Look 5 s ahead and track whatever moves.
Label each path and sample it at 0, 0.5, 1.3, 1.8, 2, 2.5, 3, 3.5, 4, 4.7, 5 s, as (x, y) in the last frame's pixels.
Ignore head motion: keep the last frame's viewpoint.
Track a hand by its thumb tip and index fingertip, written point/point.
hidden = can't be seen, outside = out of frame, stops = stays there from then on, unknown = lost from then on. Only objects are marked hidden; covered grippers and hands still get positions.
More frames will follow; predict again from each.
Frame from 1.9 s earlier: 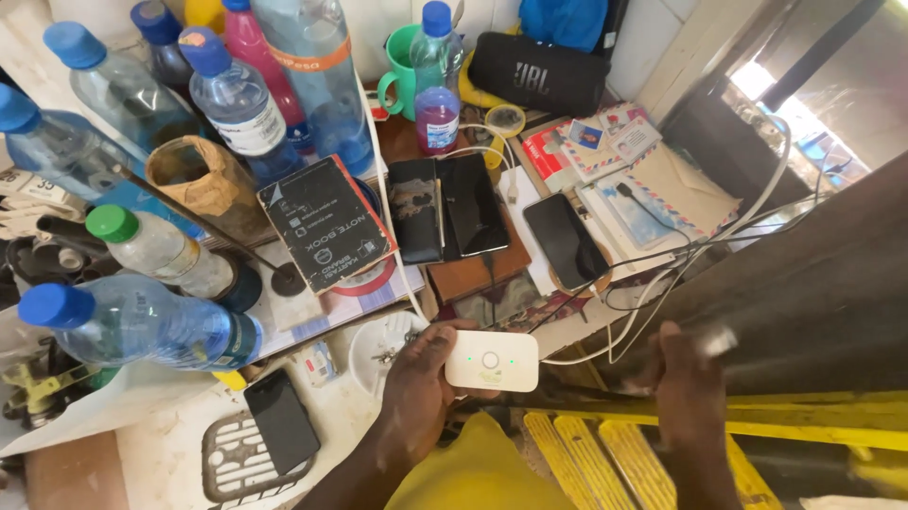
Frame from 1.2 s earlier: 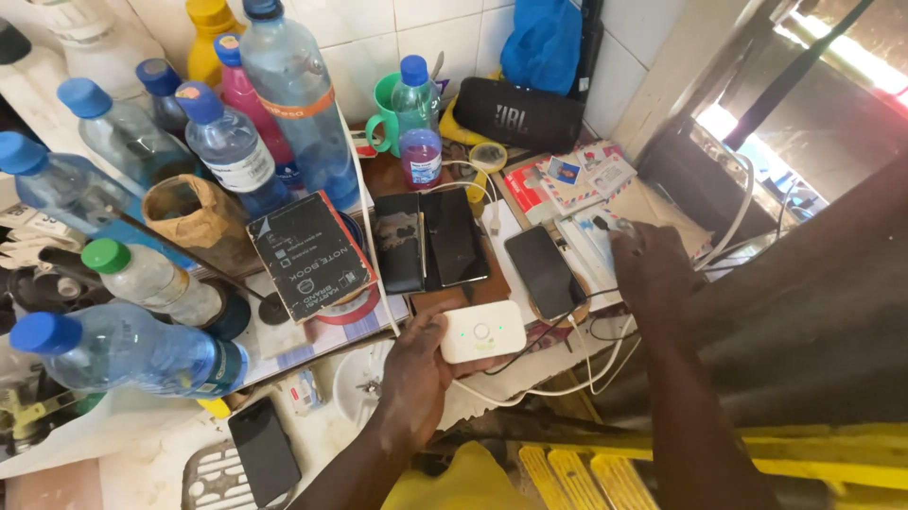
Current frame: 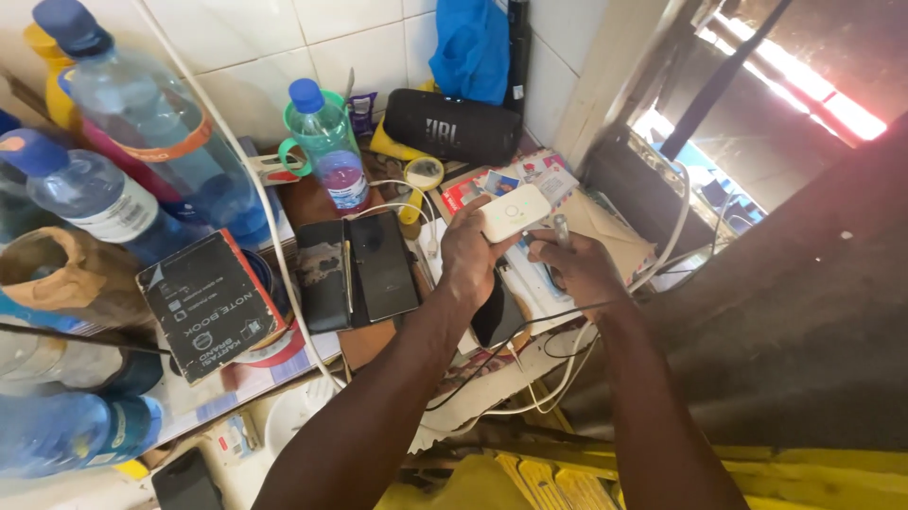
white pocket Wi-Fi router: (515, 213) (519, 211) (527, 211) (522, 193) (522, 192) (515, 198) stops
clear-handled tester screwdriver: (562, 231) (571, 227) (575, 229) (638, 289) (632, 341) (535, 399) (470, 386) (477, 393) (460, 390) (448, 398) (441, 394)
left hand: (473, 215)/(483, 199) (481, 210)/(490, 192) (495, 209)/(505, 191) (516, 209)/(507, 178) (493, 205)/(497, 167) (491, 372)/(501, 375) (444, 421)/(457, 380) (450, 406)/(466, 370) (430, 418)/(463, 370) (423, 421)/(449, 392) (425, 419)/(451, 391)
right hand: (536, 247)/(533, 233) (538, 243)/(534, 232) (540, 236)/(542, 231) (605, 289)/(595, 310) (599, 333)/(611, 378) (520, 407)/(499, 423) (445, 395)/(439, 397) (456, 403)/(468, 407) (454, 404)/(455, 414) (442, 412)/(444, 422) (489, 409)/(481, 409)

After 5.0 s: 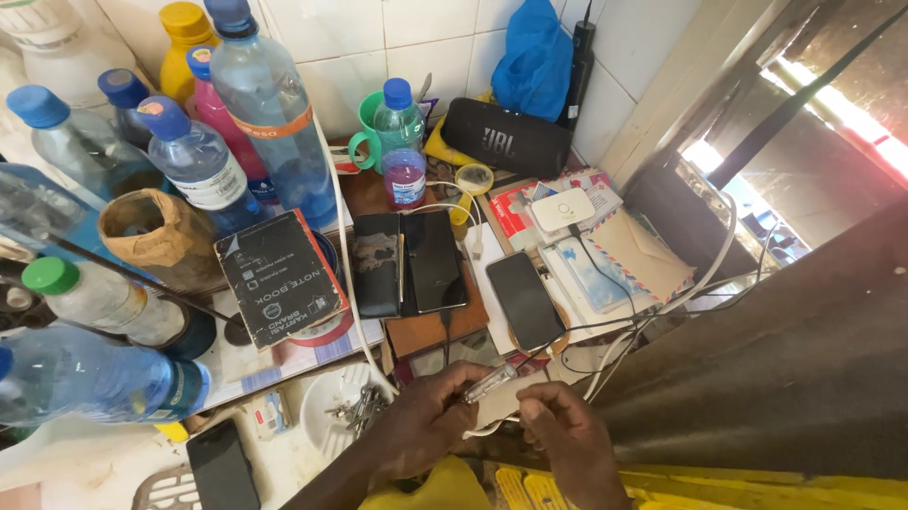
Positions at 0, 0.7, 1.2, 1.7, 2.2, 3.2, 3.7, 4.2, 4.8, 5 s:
clear-handled tester screwdriver: (490, 382) (468, 365) (451, 375) (441, 383) (448, 382) stops
left hand: (475, 403)/(497, 382) (463, 387)/(470, 347) (443, 391)/(459, 363) (439, 397)/(455, 384) (460, 397)/(458, 407) (459, 397)/(447, 414) (462, 398)/(459, 401) (462, 396)/(455, 409) stops
right hand: (528, 404)/(518, 405) (609, 330)/(607, 326) (597, 263)/(593, 259) (563, 233)/(576, 225) (570, 234)/(573, 236) stops

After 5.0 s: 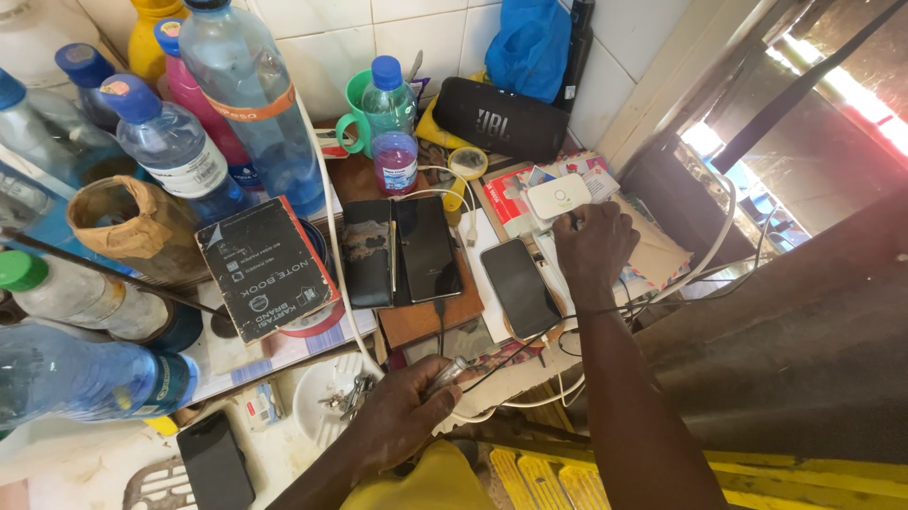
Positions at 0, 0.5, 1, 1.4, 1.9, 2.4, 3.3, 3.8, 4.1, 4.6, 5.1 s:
clear-handled tester screwdriver: (445, 375) (448, 376) (449, 374) (447, 375) (474, 320) (482, 315) (499, 300) (499, 287) (501, 299) (488, 318) (484, 329)
left hand: (459, 388)/(447, 402) (460, 389)/(456, 399) (461, 387)/(464, 385) (459, 390)/(455, 400) (486, 340)/(495, 337) (495, 334)/(493, 341) (516, 317)/(515, 315) (520, 285)/(512, 301) (519, 303)/(501, 317) (502, 320)/(488, 334) (503, 329)/(486, 346)

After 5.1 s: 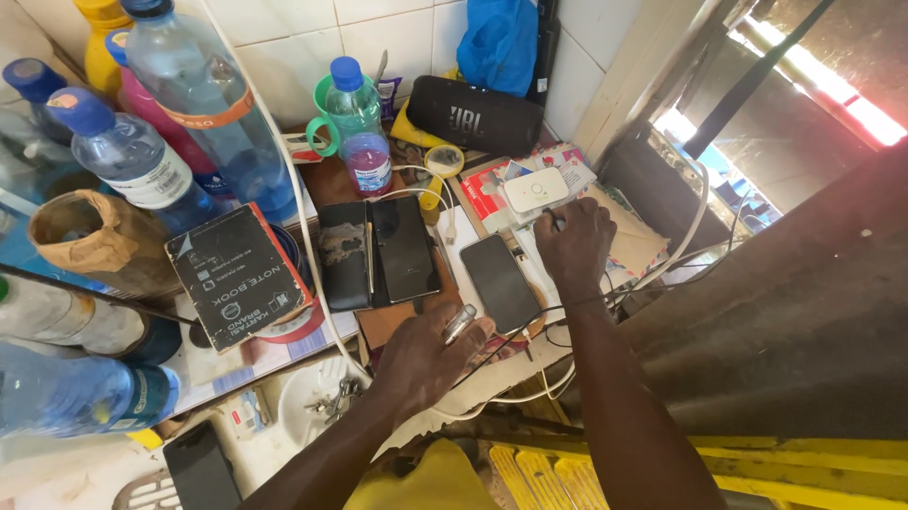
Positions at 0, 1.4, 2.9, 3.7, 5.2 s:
left hand: (477, 324)/(462, 341) (488, 287)/(494, 308) (515, 228)/(503, 195) (529, 215)/(511, 177) (527, 214)/(513, 176)

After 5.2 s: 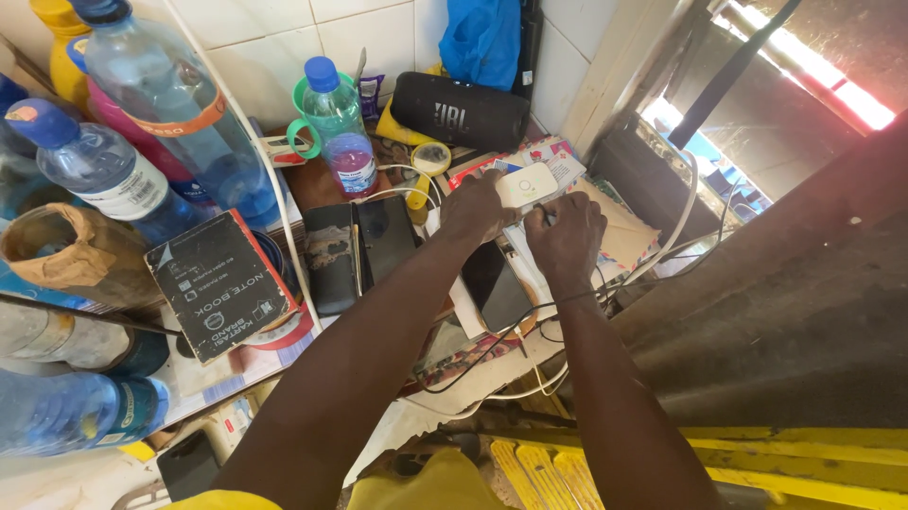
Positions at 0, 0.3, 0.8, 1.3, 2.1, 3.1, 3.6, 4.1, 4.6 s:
left hand: (515, 210)/(500, 171) (515, 210)/(499, 172) (517, 211)/(495, 174) (400, 274)/(398, 217) (358, 288)/(341, 222) (367, 284)/(357, 221) (403, 267)/(402, 219) (501, 203)/(501, 153) (512, 210)/(500, 152)

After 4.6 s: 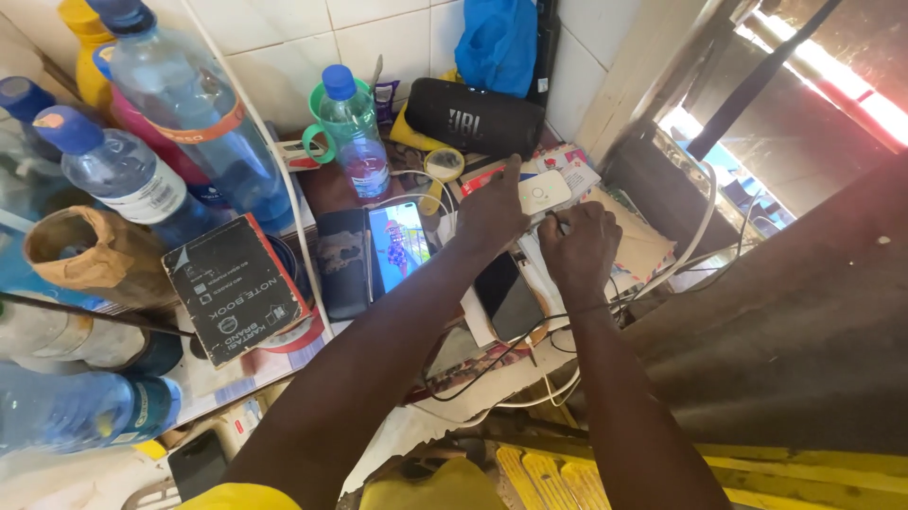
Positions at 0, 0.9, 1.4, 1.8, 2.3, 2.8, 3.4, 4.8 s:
white pocket Wi-Fi router: (542, 191) (543, 192) (543, 192) (543, 193) (542, 193) (543, 193) (544, 192) (514, 208)
black charging cable: (558, 222) (558, 223) (555, 223) (556, 224) (557, 225) (558, 224) (557, 224) (535, 240)
left hand: (524, 217)/(514, 159) (526, 217)/(516, 159) (530, 217)/(515, 160) (527, 218)/(512, 162) (524, 219)/(514, 160) (525, 221)/(518, 160) (527, 219)/(531, 158) (327, 372)/(336, 326)
right hand: (551, 220)/(557, 225) (553, 221)/(558, 225) (547, 222)/(557, 221) (552, 225)/(562, 224) (552, 223)/(559, 225) (553, 221)/(559, 225) (550, 218)/(557, 222) (413, 307)/(402, 261)

